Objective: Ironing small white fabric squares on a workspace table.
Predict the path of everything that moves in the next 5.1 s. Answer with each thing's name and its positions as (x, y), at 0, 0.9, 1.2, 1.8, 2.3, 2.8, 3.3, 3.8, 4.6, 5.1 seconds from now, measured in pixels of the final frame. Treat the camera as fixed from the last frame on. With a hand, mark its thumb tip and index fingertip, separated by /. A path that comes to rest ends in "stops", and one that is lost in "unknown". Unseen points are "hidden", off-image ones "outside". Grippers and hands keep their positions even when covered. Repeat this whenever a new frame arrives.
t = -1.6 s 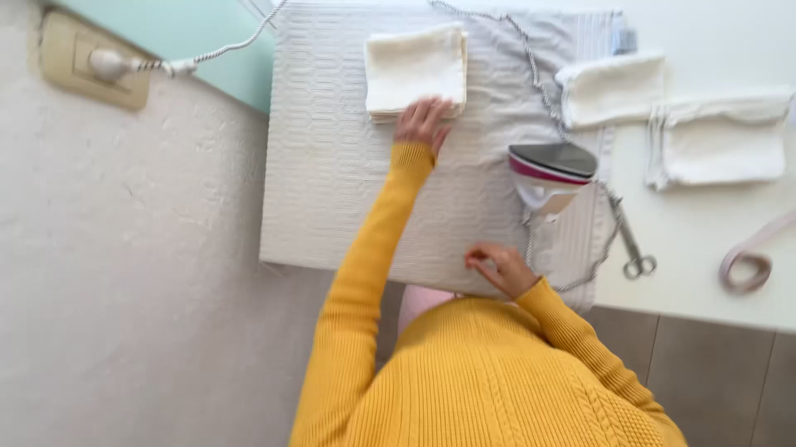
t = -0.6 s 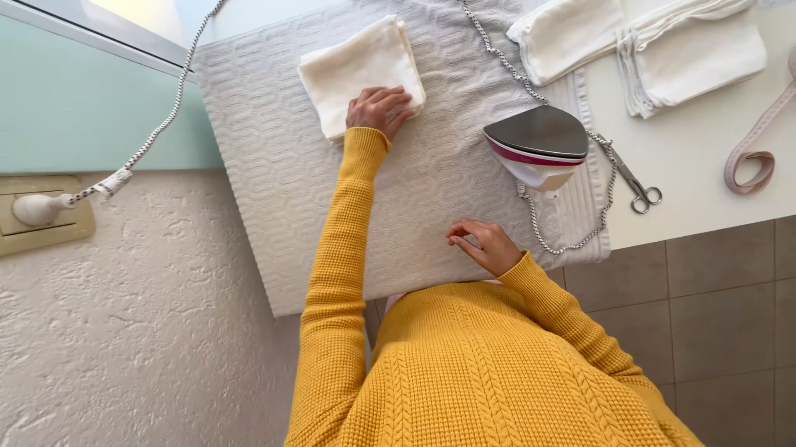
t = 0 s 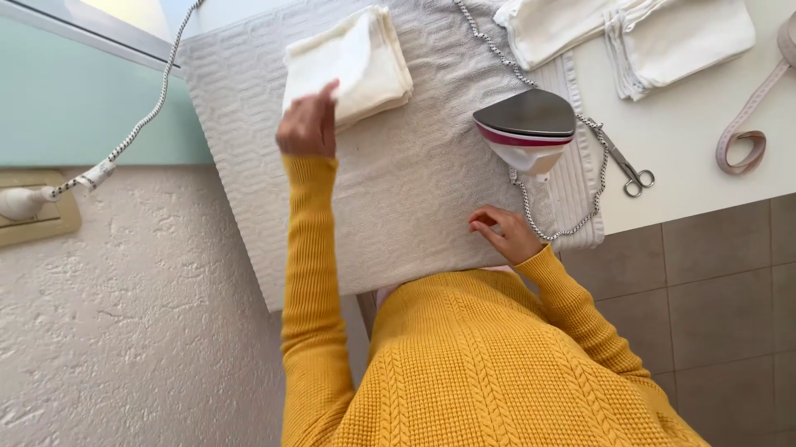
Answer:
small white fabric square: (328, 72) (383, 208) (383, 214) (390, 207) stops
white and magenta clothes iron: (526, 132) (526, 132) (526, 132) (526, 132) (526, 132) (443, 204) (404, 212) (382, 218) (343, 240) (344, 240)
left hand: (328, 94)/(331, 82) (368, 239)/(346, 220) (354, 231)/(324, 215) (356, 205)/(337, 189) (347, 206)/(333, 194) (341, 201)/(327, 191) (346, 200)/(330, 190) (340, 208)/(325, 196) (345, 245)/(324, 223) (345, 243)/(322, 221)
right hand: (474, 227)/(471, 220) (432, 222)/(442, 197) (429, 220)/(442, 198) (404, 174)/(426, 171) (519, 182)/(572, 178) (453, 217)/(464, 204) (405, 211)/(425, 197) (386, 219)/(408, 217) (344, 239)/(369, 227) (342, 238)/(369, 222)

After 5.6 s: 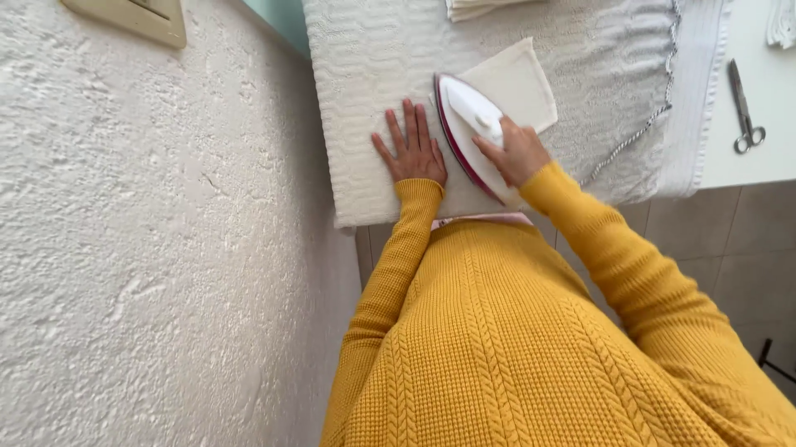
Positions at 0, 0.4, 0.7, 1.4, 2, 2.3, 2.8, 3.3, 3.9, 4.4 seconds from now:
white and magenta clothes iron: (479, 138) (468, 120) (474, 133) (474, 134) (474, 133) (475, 133) (475, 134) (476, 133) (493, 117) (489, 117)
right hand: (474, 139)/(492, 126) (462, 121)/(482, 115) (469, 135)/(488, 131) (469, 136)/(490, 130) (469, 135)/(489, 128) (470, 135)/(490, 130) (469, 135)/(490, 131) (469, 134)/(490, 131) (489, 116)/(509, 114) (484, 117)/(503, 116)

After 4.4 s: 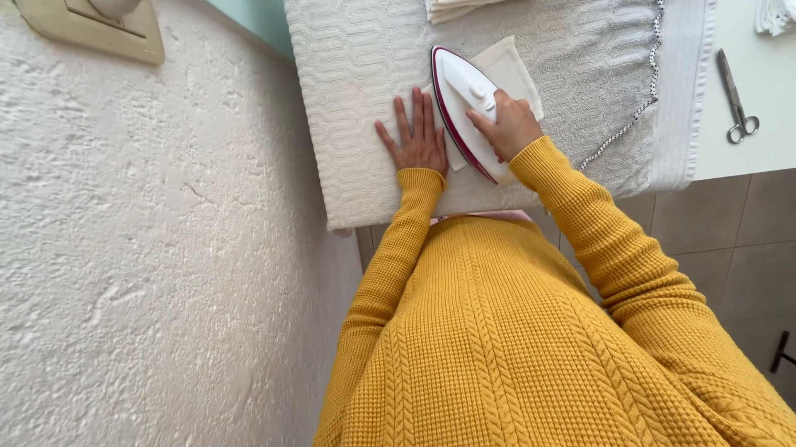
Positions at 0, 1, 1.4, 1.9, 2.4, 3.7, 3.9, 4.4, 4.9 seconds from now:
white and magenta clothes iron: (473, 113) (474, 113) (497, 102) (491, 103) (489, 101) (501, 98) (513, 104) (516, 94) (509, 89)
left hand: (441, 129)/(423, 97) (441, 128)/(424, 95) (441, 129)/(425, 96) (454, 117)/(436, 82) (456, 115)/(437, 79) (466, 113)/(450, 76) (472, 108)/(456, 69) (473, 108)/(456, 70) (456, 116)/(439, 82)
right hand: (467, 114)/(488, 111) (468, 114)/(490, 111) (495, 97)/(516, 93) (498, 110)/(529, 82) (492, 129)/(522, 61) (498, 85)/(528, 90) (508, 90)/(535, 93) (514, 81)/(538, 82) (506, 71)/(531, 78)

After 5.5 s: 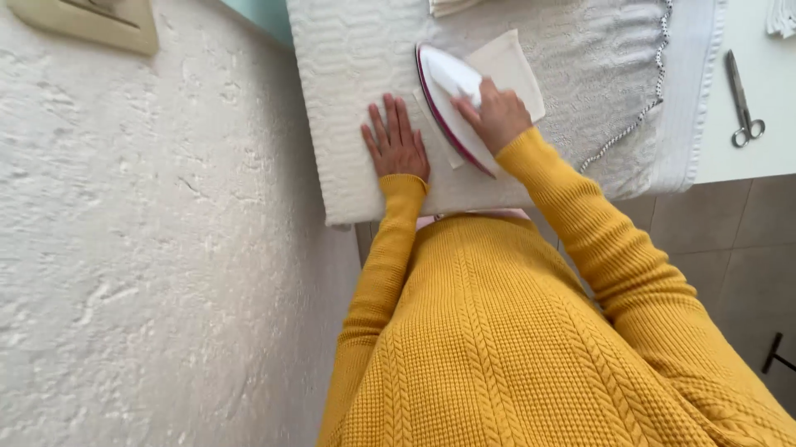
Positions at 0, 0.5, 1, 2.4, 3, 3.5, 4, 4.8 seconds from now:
white and magenta clothes iron: (461, 109) (446, 118) (453, 119) (479, 97) (497, 83) (509, 92) (533, 102) (616, 84)
left hand: (416, 131)/(395, 100) (417, 133)/(393, 103) (416, 131)/(390, 100) (441, 122)/(422, 87) (441, 124)/(423, 89) (470, 112)/(453, 72) (470, 106)/(454, 67) (443, 103)/(429, 86)
right hand: (454, 101)/(483, 97) (436, 109)/(468, 105) (444, 108)/(472, 105) (475, 79)/(504, 79) (494, 65)/(520, 74) (505, 74)/(534, 82) (536, 84)/(557, 95) (475, 71)/(460, 60)

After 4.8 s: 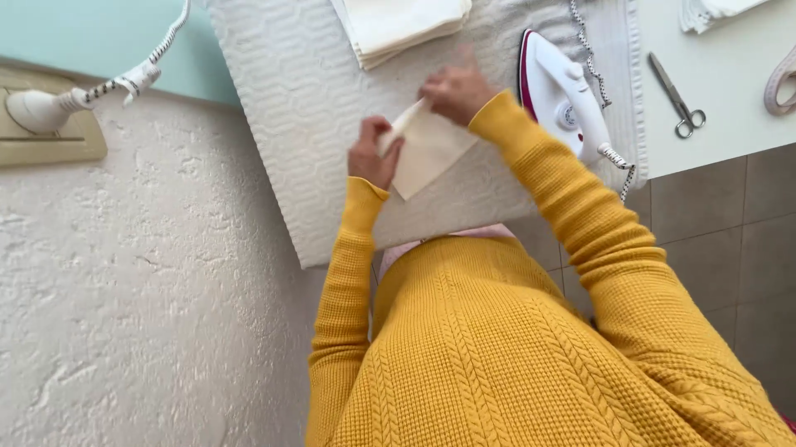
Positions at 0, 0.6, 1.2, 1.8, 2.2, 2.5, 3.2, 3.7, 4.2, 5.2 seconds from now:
white and magenta clothes iron: (562, 99) (558, 102) (481, 137) (464, 142) (440, 141) (431, 157) (435, 172) (424, 156) (436, 171) (443, 152)
left hand: (402, 138)/(386, 125) (435, 205)/(435, 192) (422, 186)/(397, 155) (421, 183)/(389, 154) (413, 183)/(388, 155) (403, 183)/(381, 156) stops
right hand: (430, 104)/(413, 97) (536, 128)/(550, 98) (475, 135)/(496, 117) (455, 140)/(477, 128) (429, 142)/(455, 134) (419, 160)/(446, 153) (424, 174)/(446, 153) (413, 156)/(441, 146) (425, 172)/(445, 147) (434, 149)/(457, 137)

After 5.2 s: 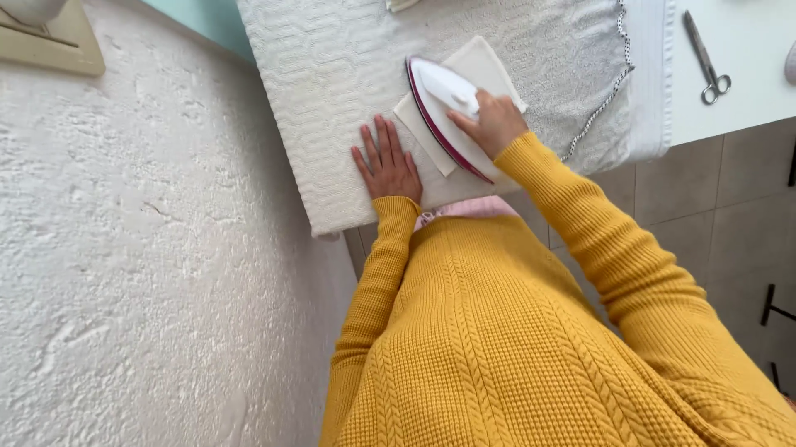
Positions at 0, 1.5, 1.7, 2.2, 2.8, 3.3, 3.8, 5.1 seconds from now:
small white fabric square: (461, 107) (461, 107) (461, 107) (461, 107) (461, 107) (461, 107) (461, 107) (427, 72)
white and magenta clothes iron: (455, 119) (464, 97) (466, 95) (480, 98) (491, 94) (485, 89) (491, 86) (615, 56)
left hand: (408, 150)/(385, 120) (425, 109)/(409, 78) (437, 106)/(413, 72) (437, 105)/(422, 68) (441, 105)/(426, 67) (451, 98)/(436, 61) (454, 97)/(441, 60) (381, 62)/(374, 64)
right hand: (449, 114)/(472, 102) (458, 92)/(487, 84) (460, 89)/(491, 82) (472, 92)/(498, 82) (486, 88)/(512, 77) (481, 80)/(507, 76) (487, 75)/(511, 75) (618, 35)/(635, 46)

